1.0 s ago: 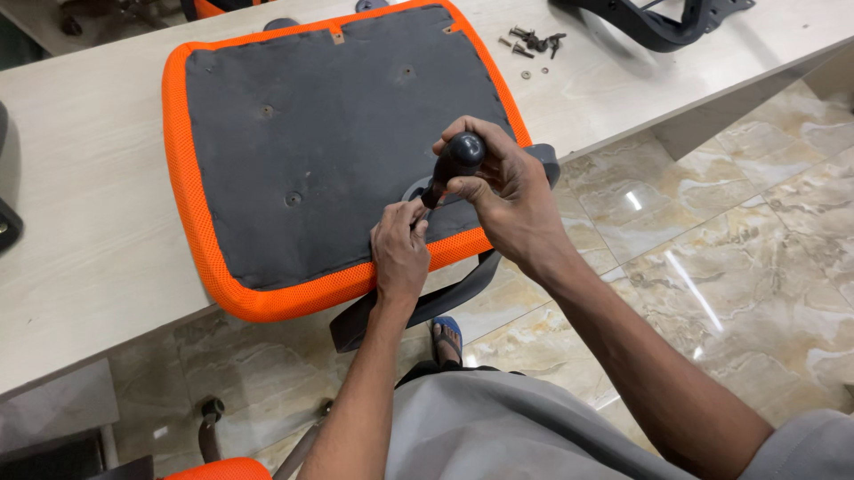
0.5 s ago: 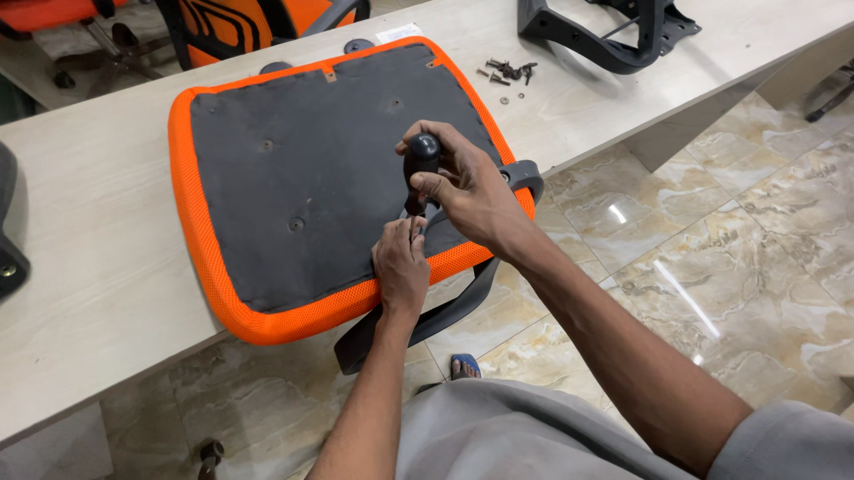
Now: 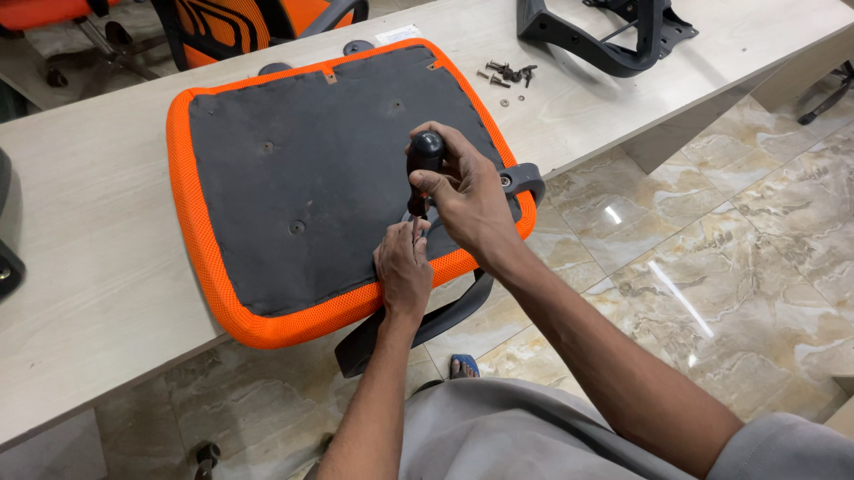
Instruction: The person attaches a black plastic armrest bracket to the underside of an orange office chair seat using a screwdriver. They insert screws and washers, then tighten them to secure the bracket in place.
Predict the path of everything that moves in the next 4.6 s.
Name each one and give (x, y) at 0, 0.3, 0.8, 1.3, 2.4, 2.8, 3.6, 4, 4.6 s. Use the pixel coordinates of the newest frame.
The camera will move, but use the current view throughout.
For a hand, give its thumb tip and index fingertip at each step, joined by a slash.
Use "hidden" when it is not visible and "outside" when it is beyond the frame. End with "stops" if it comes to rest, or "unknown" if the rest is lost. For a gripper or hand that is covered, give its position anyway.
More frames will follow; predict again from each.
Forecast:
black-handled screwdriver: (420, 191) (423, 190) (436, 195) (477, 199) (589, 148) (596, 112) (559, 101) (522, 61) (423, 159)
left hand: (424, 240)/(424, 227) (424, 240)/(423, 224) (424, 239)/(423, 221) (439, 229)/(440, 217) (585, 151)/(583, 142) (559, 127)/(558, 118) (509, 131)/(503, 127) (434, 193)/(427, 183) (348, 267)/(341, 260)
right hand: (409, 177)/(412, 140) (425, 189)/(416, 146) (434, 189)/(437, 149) (500, 180)/(499, 153) (628, 165)/(616, 168) (620, 125)/(610, 129) (557, 116)/(557, 126) (540, 84)/(538, 91) (430, 100)/(426, 111)

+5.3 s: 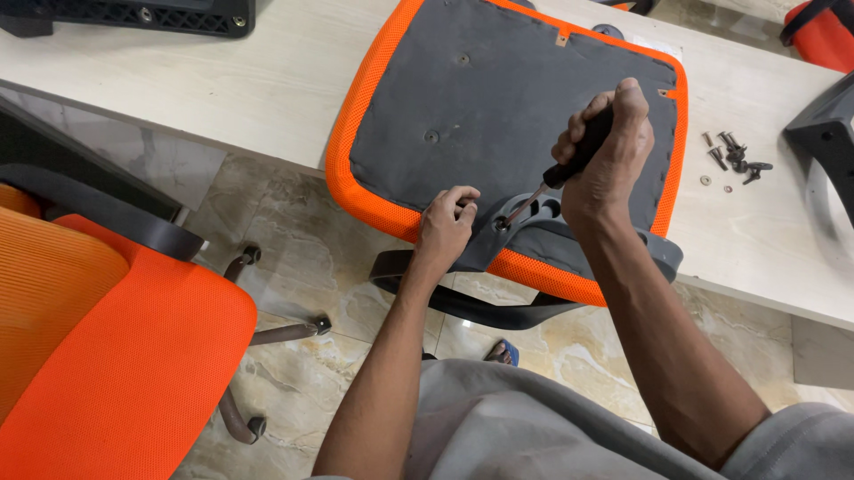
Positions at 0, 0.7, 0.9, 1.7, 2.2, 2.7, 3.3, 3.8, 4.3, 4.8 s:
black-handled screwdriver: (559, 173) (553, 172) (550, 169) (531, 169) (516, 176) (531, 179) (514, 200) (511, 176) (512, 181) (523, 163)
left hand: (474, 206)/(476, 194) (504, 217)/(500, 197) (519, 226)/(511, 211) (500, 225)/(503, 216) (500, 222)/(502, 217) (504, 222)/(505, 215) (511, 227)/(497, 216) (504, 226)/(498, 220) stops
right hand: (629, 84)/(594, 117) (587, 94)/(579, 106) (580, 86)/(569, 101) (545, 95)/(517, 125) (523, 95)/(511, 143) (553, 79)/(537, 134) (476, 171)/(499, 218) (504, 94)/(506, 159) (482, 125)/(493, 192) (532, 63)/(524, 117)

